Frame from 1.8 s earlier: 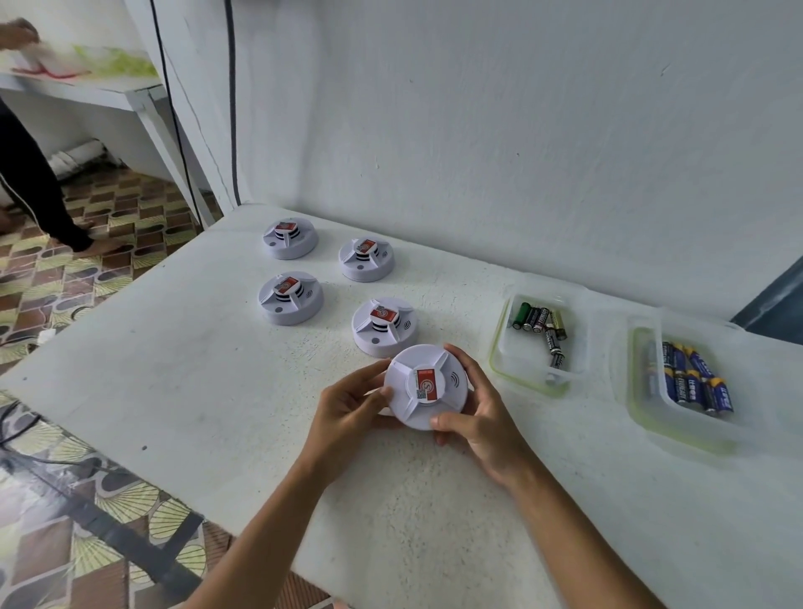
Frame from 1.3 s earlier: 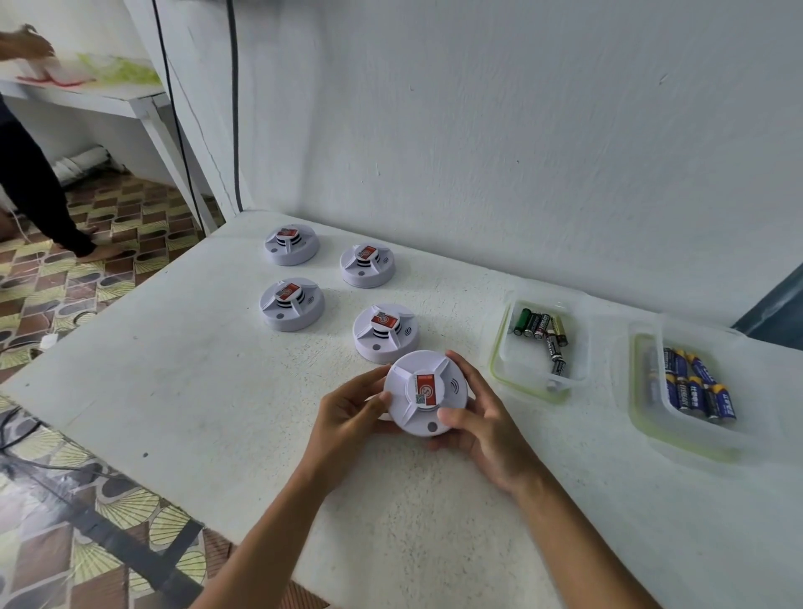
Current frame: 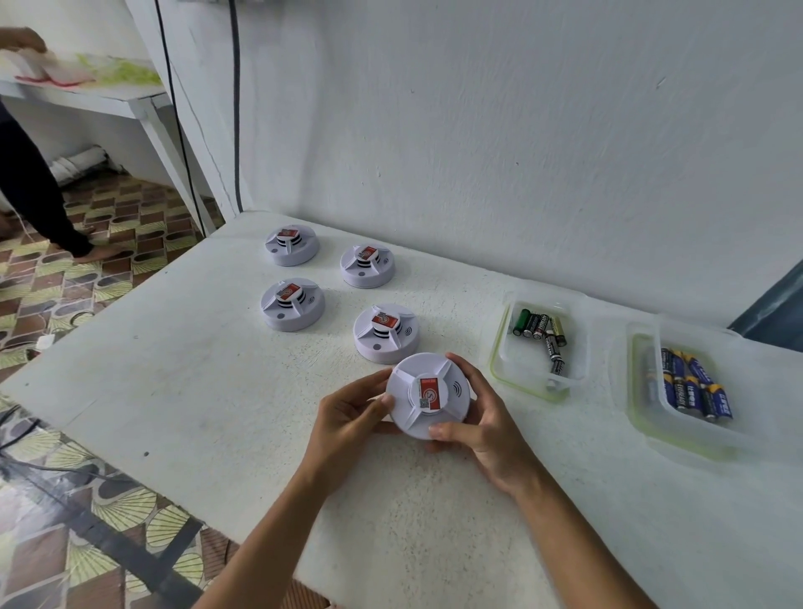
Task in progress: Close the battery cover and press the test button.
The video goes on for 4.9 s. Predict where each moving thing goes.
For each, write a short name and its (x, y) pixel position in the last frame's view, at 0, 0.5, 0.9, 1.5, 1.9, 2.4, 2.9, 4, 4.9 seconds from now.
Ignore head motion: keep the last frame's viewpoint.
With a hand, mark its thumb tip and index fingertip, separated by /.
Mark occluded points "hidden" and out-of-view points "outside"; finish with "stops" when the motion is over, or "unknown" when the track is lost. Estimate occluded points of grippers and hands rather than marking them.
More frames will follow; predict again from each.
right hand: (430, 434)/(440, 360) (431, 434)/(441, 361) (449, 431)/(439, 360) stops

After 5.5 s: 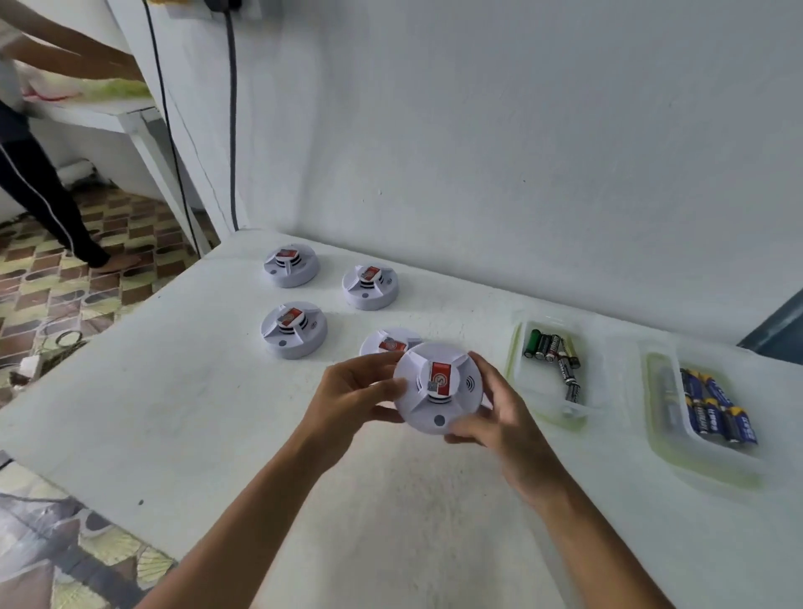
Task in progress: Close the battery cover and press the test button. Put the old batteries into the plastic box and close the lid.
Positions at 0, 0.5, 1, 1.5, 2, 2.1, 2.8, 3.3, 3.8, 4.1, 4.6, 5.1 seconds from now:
white round smoke detector: (438, 387) (437, 294) (450, 303) stops
clear plastic box of mixed batteries: (556, 364) (556, 364) (556, 364) (556, 364) (581, 349) (592, 341) (555, 364) (586, 367) (586, 367) (586, 367) (584, 357) (583, 354)
clear lid with green rim: (546, 378) (546, 378) (546, 378) (546, 378) (547, 371) (537, 363) (492, 259) (572, 250) (562, 343) (555, 357) stops
left hand: (405, 383)/(412, 357) (399, 279)/(398, 270) (374, 293)/(384, 278) (483, 314)/(492, 315) (492, 351)/(502, 339) (490, 325)/(508, 321) (426, 232)/(438, 229) (615, 252)/(584, 250) (528, 328)/(506, 319) (525, 344)/(490, 324) (529, 340)/(491, 323) (531, 377)/(506, 332)
right hand: (443, 426)/(449, 354) (411, 317)/(439, 276) (429, 325)/(454, 294) (604, 339)/(611, 335) (643, 370)/(653, 367) (656, 363)/(666, 363) (579, 333)/(602, 340) (637, 240)/(565, 258) (591, 351)/(622, 327) (586, 364)/(612, 362) (576, 361)/(587, 370) (584, 371)/(611, 357)

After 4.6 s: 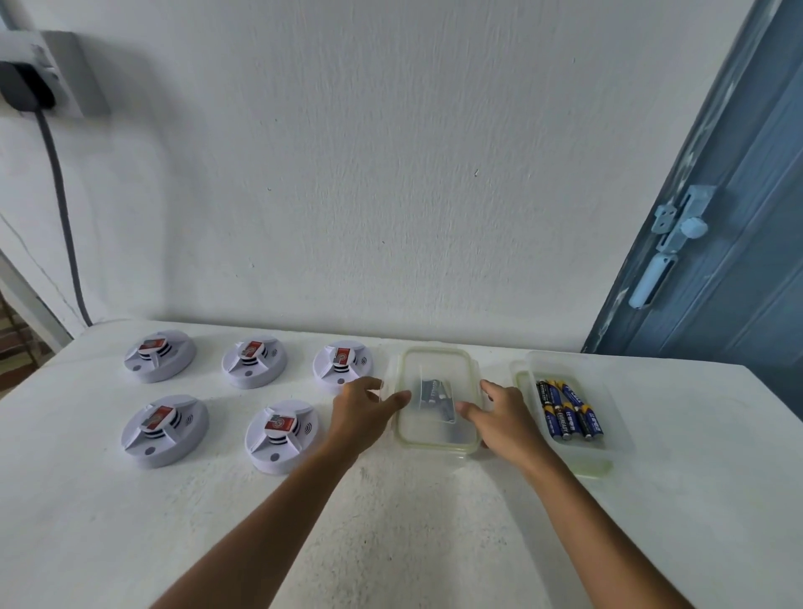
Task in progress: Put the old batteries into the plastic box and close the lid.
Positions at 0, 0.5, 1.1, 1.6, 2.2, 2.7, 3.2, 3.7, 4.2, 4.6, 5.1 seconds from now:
left hand: (409, 389)/(377, 378) (417, 425)/(391, 385) (421, 419)/(389, 385) (425, 421)/(411, 381) (445, 458)/(436, 408) (443, 459)/(435, 409) (442, 455)/(434, 410) (442, 455)/(434, 411) (440, 459)/(434, 414) (419, 451)/(422, 410) (429, 452)/(427, 391)
right hand: (452, 399)/(464, 405) (461, 406)/(483, 386) (460, 409)/(472, 390) (458, 403)/(469, 371) (456, 395)/(440, 370) (468, 391)/(469, 362) (465, 398)/(473, 377) (465, 400)/(460, 379) (466, 395)/(449, 368) (454, 386)/(445, 365) (460, 384)/(450, 367)

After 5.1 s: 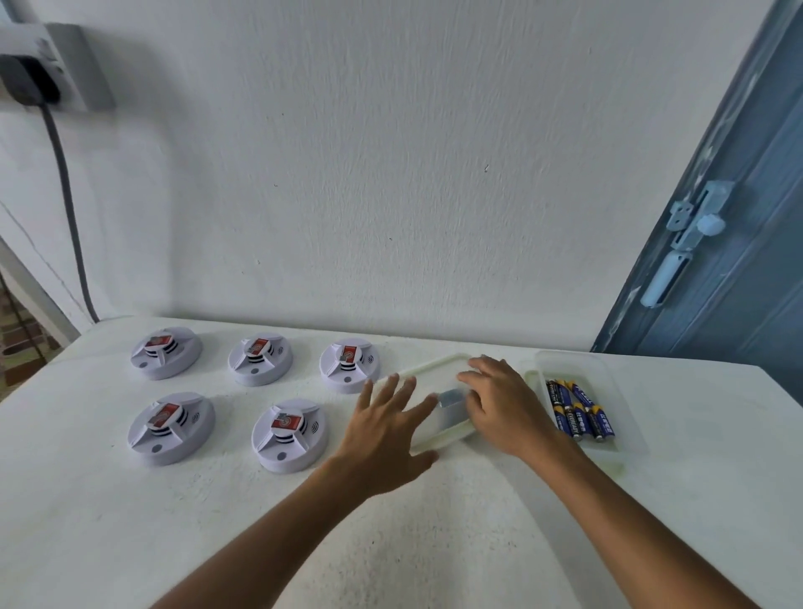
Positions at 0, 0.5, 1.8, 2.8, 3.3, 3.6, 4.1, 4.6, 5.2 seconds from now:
clear plastic box of mixed batteries: (442, 406) (448, 405) (445, 408) (440, 402) (435, 401) (439, 403) (437, 403) (427, 395) (453, 396)
clear lid with green rim: (442, 399) (447, 397) (445, 400) (440, 394) (435, 393) (439, 397) (437, 396) (427, 389) (452, 390)
left hand: (437, 453)/(436, 390) (400, 402)/(433, 382) (419, 409)/(434, 391) (417, 429)/(430, 372) (452, 477)/(436, 380) (431, 464)/(436, 378) (432, 454)/(435, 383) (421, 447)/(424, 376) (527, 420)/(525, 386)
right hand: (469, 384)/(459, 366) (471, 399)/(474, 365) (443, 408)/(450, 365) (437, 447)/(455, 382) (429, 401)/(451, 393) (431, 469)/(449, 387) (435, 449)/(450, 380) (426, 444)/(443, 375) (599, 376)/(613, 359)

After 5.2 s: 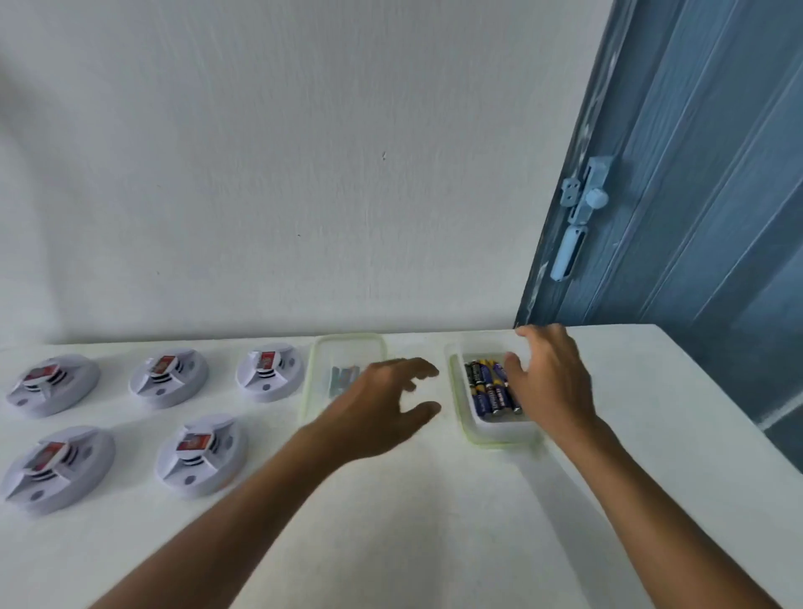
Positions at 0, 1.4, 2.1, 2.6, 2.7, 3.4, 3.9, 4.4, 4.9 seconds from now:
clear lid with green rim: (492, 401) (448, 339) (493, 374) (490, 369) (488, 369) (490, 375) (489, 373) (502, 375) (495, 380)
left hand: (437, 404)/(435, 371) (417, 302)/(420, 301) (458, 364)/(431, 349) (456, 361)/(445, 351) (454, 363)/(442, 353) (493, 438)/(485, 375) (485, 439)/(482, 384) (501, 414)/(463, 361) (474, 443)/(450, 388)
right hand: (507, 352)/(520, 333) (497, 327)/(495, 329) (512, 348)/(510, 351) (508, 347)/(542, 361) (506, 348)/(542, 361) (495, 431)/(481, 354) (492, 429)/(480, 359) (525, 392)/(508, 362) (509, 413)/(505, 355)

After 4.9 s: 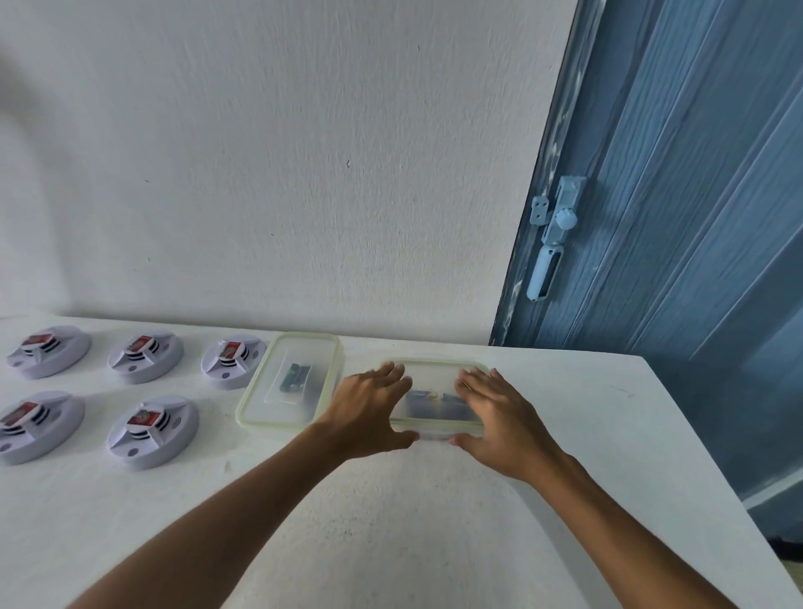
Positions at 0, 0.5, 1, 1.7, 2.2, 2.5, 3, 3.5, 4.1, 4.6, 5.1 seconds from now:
clear lid with green rim: (290, 378) (290, 378) (290, 378) (290, 378) (290, 378) (290, 378) (290, 378) (290, 378) (290, 378) (290, 378) (250, 410)
clear plastic box of blue batteries: (437, 403) (428, 407) (426, 408) (435, 404) (436, 410) (432, 410) (435, 399) (421, 408) (420, 403) (419, 396) (412, 393)
clear lid with green rim: (437, 394) (428, 398) (426, 399) (435, 396) (436, 400) (432, 399) (435, 390) (421, 401) (420, 396) (419, 389) (412, 385)
left hand: (407, 455)/(396, 397) (422, 432)/(415, 361) (417, 464)/(425, 375) (389, 420)/(439, 394) (418, 450)/(424, 378) (418, 443)/(424, 373) (397, 439)/(407, 400) (420, 469)/(417, 378) (415, 463)/(419, 372) (412, 448)/(417, 365) (301, 444)/(312, 369)
right hand: (445, 430)/(454, 371) (429, 406)/(443, 418) (414, 466)/(420, 406) (444, 381)/(443, 362) (434, 449)/(445, 371) (434, 446)/(441, 370) (426, 425)/(445, 368) (425, 410)/(444, 399) (408, 450)/(428, 373) (407, 444)/(426, 364) (410, 435)/(403, 368)

